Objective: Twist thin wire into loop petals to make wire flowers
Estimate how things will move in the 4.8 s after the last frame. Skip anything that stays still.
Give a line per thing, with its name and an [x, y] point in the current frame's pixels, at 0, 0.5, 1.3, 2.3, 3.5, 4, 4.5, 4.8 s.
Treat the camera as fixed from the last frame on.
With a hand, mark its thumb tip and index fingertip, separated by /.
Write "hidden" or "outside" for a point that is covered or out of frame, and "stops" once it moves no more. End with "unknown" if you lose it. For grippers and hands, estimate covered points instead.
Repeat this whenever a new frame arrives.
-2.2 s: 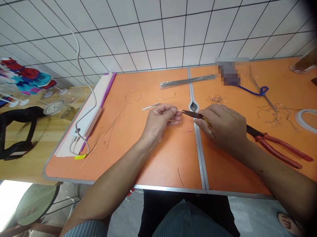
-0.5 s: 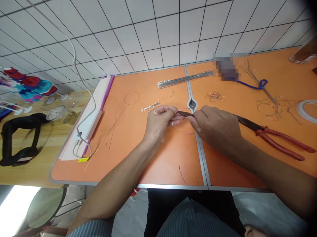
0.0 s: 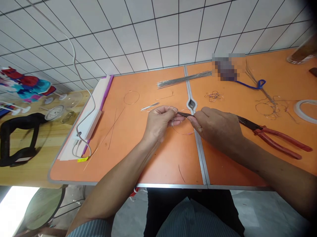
small yellow-handled pliers: [193, 117] [194, 114] [208, 107] [195, 120] [210, 132] [242, 119] [255, 116] [263, 114]
large red-handled pliers: [265, 133] [265, 133] [265, 133] [265, 133] [265, 133] [265, 133] [265, 133] [276, 133]
thin wire loop with twisted petals: [181, 122] [179, 118] [172, 112] [189, 116] [180, 111] stops
left hand: [181, 106]/[177, 112] [176, 104]/[173, 110] [172, 105]/[168, 108] [175, 108]/[173, 108] [169, 107]/[168, 107] stops
right hand: [191, 116]/[201, 123] [194, 112]/[197, 123] [209, 91]/[201, 110] [193, 113]/[190, 129] [208, 132]/[214, 136] [244, 119]/[247, 123] unknown

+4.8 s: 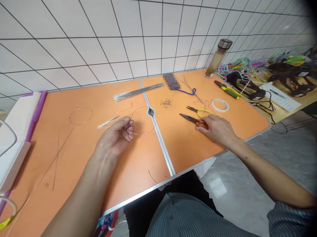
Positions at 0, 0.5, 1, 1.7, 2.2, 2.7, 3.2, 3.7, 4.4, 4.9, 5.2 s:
large red-handled pliers: [199, 122] [197, 122] [156, 141] [119, 135] [123, 134] [125, 135] stops
thin wire loop with twisted petals: [141, 121] [140, 121] [144, 121] [148, 127] [149, 130] stops
left hand: [130, 120]/[127, 120] [130, 118]/[127, 119] [131, 116]/[128, 118] [136, 121]/[134, 119] [137, 123]/[135, 121] [138, 124]/[138, 122] [137, 125]/[137, 123] [137, 125]/[135, 125] [138, 123]/[137, 124] [136, 124]/[136, 124] [136, 125]/[135, 125]
right hand: [198, 127]/[202, 124] [196, 128]/[197, 128] [173, 138]/[180, 145] [149, 132]/[156, 136] [150, 133]/[156, 138] [150, 134]/[156, 139] [150, 135]/[154, 139] [150, 135]/[157, 140] [150, 135]/[157, 140] [148, 135]/[152, 140] [148, 136]/[153, 142]

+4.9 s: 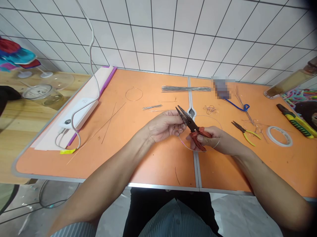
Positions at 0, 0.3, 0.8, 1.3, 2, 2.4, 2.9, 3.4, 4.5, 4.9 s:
large red-handled pliers: [195, 130] [195, 131] [195, 132] [195, 131] [192, 133] [189, 135] [189, 141] [202, 153] [241, 150] [248, 153]
thin wire loop with twisted petals: [197, 132] [197, 132] [197, 132] [197, 133] [194, 133] [197, 129] [191, 128] [187, 126] [194, 128] [193, 129]
left hand: [189, 121]/[186, 121] [188, 122]/[185, 121] [187, 122]/[185, 122] [187, 122]/[186, 122] [184, 124]/[184, 122] [183, 123]/[182, 121] [179, 122]/[180, 119] [182, 112]/[177, 114] [189, 116]/[183, 119] [192, 118]/[184, 120]
right hand: [194, 136]/[192, 142] [194, 137]/[192, 145] [194, 137]/[193, 145] [194, 137]/[194, 147] [185, 147]/[197, 145] [182, 143]/[195, 146] [183, 141]/[187, 147] [200, 149]/[194, 152] [236, 155]/[235, 143] [242, 134]/[246, 131]

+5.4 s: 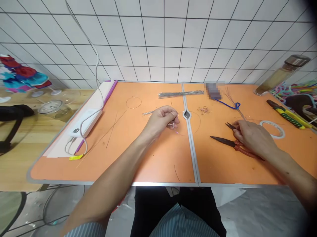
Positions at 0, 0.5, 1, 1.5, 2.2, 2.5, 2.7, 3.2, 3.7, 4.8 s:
small yellow-handled pliers: [234, 128] [237, 122] [186, 125] [188, 128] [192, 128] [192, 128] [192, 129] [193, 129] [193, 130] [193, 127]
thin wire loop with twisted petals: [185, 123] [187, 123] [187, 126] [185, 123] [185, 130] [184, 131] [185, 131] [184, 132] [184, 134] [186, 129]
left hand: [180, 113]/[176, 117] [180, 112]/[177, 117] [183, 114]/[179, 118] [179, 111]/[177, 116] [183, 115]/[179, 121] [183, 116]/[179, 122] [184, 117]/[179, 122] [183, 118]/[179, 123] [184, 119]/[179, 124] [182, 116]/[181, 120]
right hand: [237, 129]/[236, 128] [235, 124]/[233, 122] [185, 128]/[182, 125] [184, 131]/[181, 133] [192, 129]/[188, 137] [192, 129]/[191, 138] [192, 128]/[191, 138] [193, 129]/[190, 138] [193, 128]/[193, 140] [190, 128]/[194, 135]

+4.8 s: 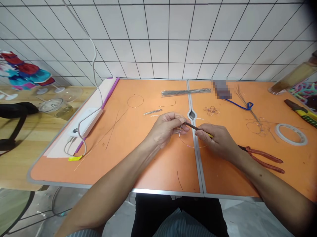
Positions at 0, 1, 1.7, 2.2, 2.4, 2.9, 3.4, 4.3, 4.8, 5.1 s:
thin wire loop with twisted petals: [192, 133] [194, 134] [195, 135] [194, 135] [194, 134] [197, 138] [196, 140] [184, 112] [188, 120] [190, 122]
left hand: [188, 118]/[186, 123] [190, 119]/[188, 124] [190, 120]/[187, 125] [190, 119]/[186, 125] [189, 119]/[186, 124] [191, 123]/[190, 126] [192, 124]/[192, 129] [174, 114]/[177, 115] [183, 117]/[183, 120] [183, 114]/[182, 118]
right hand: [196, 131]/[200, 139] [198, 131]/[205, 142] [196, 131]/[205, 143] [196, 131]/[202, 142] [197, 131]/[195, 141] [199, 128]/[194, 141] [198, 129]/[193, 141] [202, 119]/[196, 135] [193, 131]/[191, 125] [187, 138]/[186, 134]

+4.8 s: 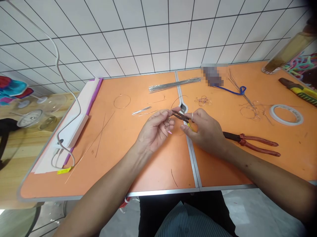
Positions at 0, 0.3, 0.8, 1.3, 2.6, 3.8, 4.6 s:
small yellow-handled pliers: [187, 120] [184, 124] [190, 124] [192, 119] [191, 126] [191, 127] [186, 126]
thin wire loop with twisted petals: [175, 115] [177, 117] [181, 119] [176, 120] [179, 128] [176, 126] [180, 134]
left hand: [170, 112]/[169, 116] [169, 109]/[168, 114] [170, 108]/[168, 113] [168, 107]/[167, 111] [176, 112]/[172, 120] [174, 111]/[172, 116] [175, 113]/[177, 120]
right hand: [183, 125]/[182, 119] [177, 134]/[177, 129] [182, 131]/[186, 133] [186, 123]/[182, 118] [182, 131]/[185, 136] [182, 131]/[185, 135] [180, 129]/[188, 140]

